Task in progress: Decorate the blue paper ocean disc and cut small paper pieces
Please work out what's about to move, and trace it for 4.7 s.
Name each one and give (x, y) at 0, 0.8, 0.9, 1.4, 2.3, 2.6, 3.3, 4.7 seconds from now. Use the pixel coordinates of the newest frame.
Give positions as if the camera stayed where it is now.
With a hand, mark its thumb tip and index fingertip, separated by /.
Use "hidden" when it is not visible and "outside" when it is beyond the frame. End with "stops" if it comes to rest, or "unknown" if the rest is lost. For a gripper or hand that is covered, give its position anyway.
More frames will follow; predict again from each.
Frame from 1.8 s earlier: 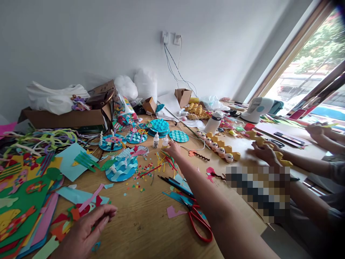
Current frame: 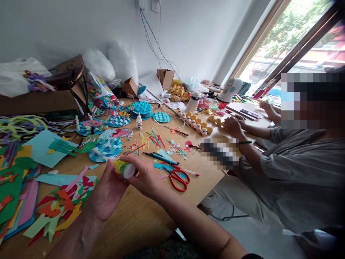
white glue bottle with yellow label: (123, 168) (118, 138) (116, 139) (114, 144) (112, 145) (113, 143) (121, 144) (110, 145)
left hand: (111, 158)/(126, 158) (115, 171)/(119, 162) (115, 170)/(118, 161) (116, 170)/(117, 161) (114, 169)/(116, 162) (114, 171)/(120, 166) (129, 183)/(133, 183) (115, 169)/(116, 161)
right hand: (122, 174)/(118, 160) (114, 144)/(117, 137) (112, 146)/(115, 137) (111, 149)/(114, 143) (107, 152)/(112, 140) (106, 150)/(112, 137) (113, 151)/(116, 136) (110, 150)/(114, 146)

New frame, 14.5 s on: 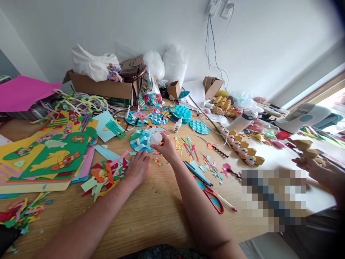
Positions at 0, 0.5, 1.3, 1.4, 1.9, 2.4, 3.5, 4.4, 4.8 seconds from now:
right hand: (150, 146)/(154, 135) (150, 147)/(155, 136) (151, 145)/(154, 140) (151, 145)/(154, 140) (151, 145)/(154, 141) (150, 145)/(153, 142) (150, 144)/(153, 139) (150, 146)/(153, 143) (150, 145)/(153, 143)

